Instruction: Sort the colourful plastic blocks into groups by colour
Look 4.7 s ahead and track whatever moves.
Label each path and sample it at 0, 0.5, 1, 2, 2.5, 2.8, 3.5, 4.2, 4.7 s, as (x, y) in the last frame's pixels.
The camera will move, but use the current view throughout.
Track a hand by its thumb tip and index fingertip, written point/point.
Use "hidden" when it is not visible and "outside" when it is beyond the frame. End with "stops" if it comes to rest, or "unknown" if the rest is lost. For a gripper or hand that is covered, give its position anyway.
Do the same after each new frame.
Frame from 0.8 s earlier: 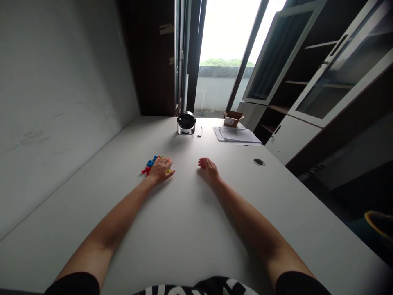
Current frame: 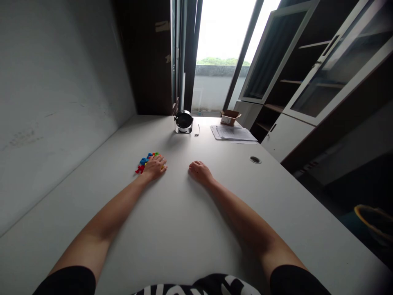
left hand: (167, 167)/(168, 163) (156, 169)/(157, 158) (160, 166)/(156, 154) (184, 191)/(185, 173) stops
right hand: (191, 168)/(189, 169) (191, 169)/(189, 170) (191, 170)/(189, 170) (189, 190)/(190, 174) stops

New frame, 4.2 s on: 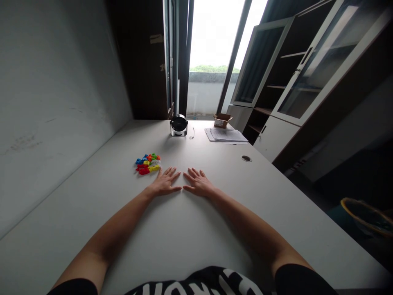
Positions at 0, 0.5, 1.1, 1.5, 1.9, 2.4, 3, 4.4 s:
pile of colourful plastic blocks: (148, 165) (148, 165) (150, 165) (155, 164) (171, 168) stops
left hand: (181, 188)/(182, 173) (178, 181)/(179, 168) (148, 153)/(148, 153) (162, 155)/(162, 152) (173, 164)/(174, 159) (166, 170)/(162, 162) (177, 172)/(173, 161) (173, 171)/(170, 161)

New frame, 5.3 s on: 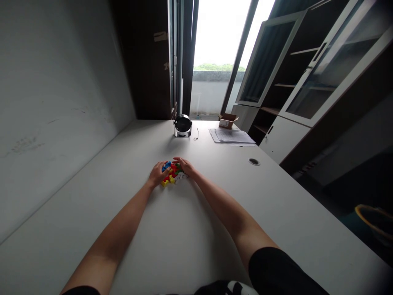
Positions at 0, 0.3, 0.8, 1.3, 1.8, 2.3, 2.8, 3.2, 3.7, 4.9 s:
left hand: (169, 168)/(169, 162) (172, 172)/(172, 164) (176, 176)/(174, 164) (176, 177)/(176, 165) (180, 185)/(181, 168) (180, 183)/(180, 168) (180, 181)/(180, 168) (183, 183)/(186, 172) (187, 184)/(189, 174) (188, 196)/(194, 185)
right hand: (178, 158)/(173, 159) (186, 160)/(180, 162) (184, 163)/(181, 159) (189, 161)/(184, 159) (192, 160)/(187, 159) (191, 161)/(185, 161) (190, 161)/(184, 162) (193, 160)/(187, 162) (195, 159)/(189, 162) (195, 189)/(192, 184)

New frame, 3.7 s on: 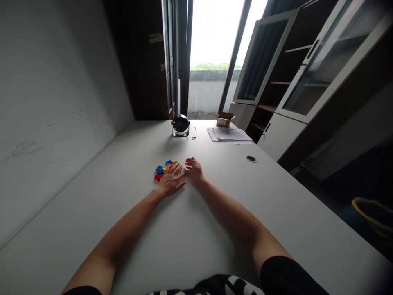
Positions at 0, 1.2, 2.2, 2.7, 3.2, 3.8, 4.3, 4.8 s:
left hand: (185, 182)/(187, 172) (187, 194)/(192, 183) (186, 199)/(190, 183) (185, 196)/(189, 184) (185, 194)/(190, 189) (172, 177)/(174, 173) (168, 165)/(168, 160) (167, 166)/(170, 165)
right hand: (193, 158)/(187, 161) (194, 187)/(190, 182) (192, 191)/(188, 181) (191, 194)/(189, 180) (192, 191)/(189, 182) (192, 188)/(189, 184) (181, 173)/(180, 164) (181, 176)/(178, 168)

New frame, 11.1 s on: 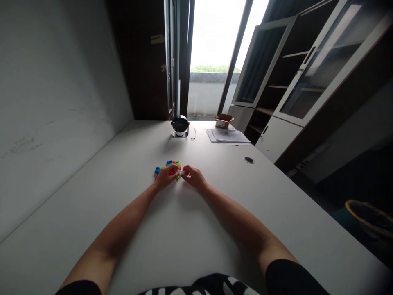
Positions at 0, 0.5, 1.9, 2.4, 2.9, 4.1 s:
white plastic blocks: (181, 173) (181, 172) (180, 172) (183, 171) (203, 163) (206, 162)
right hand: (182, 175)/(183, 172) (182, 176)/(183, 173) (183, 172)/(181, 172) (185, 171)/(184, 169) (204, 163)/(202, 162) (208, 162)/(207, 160)

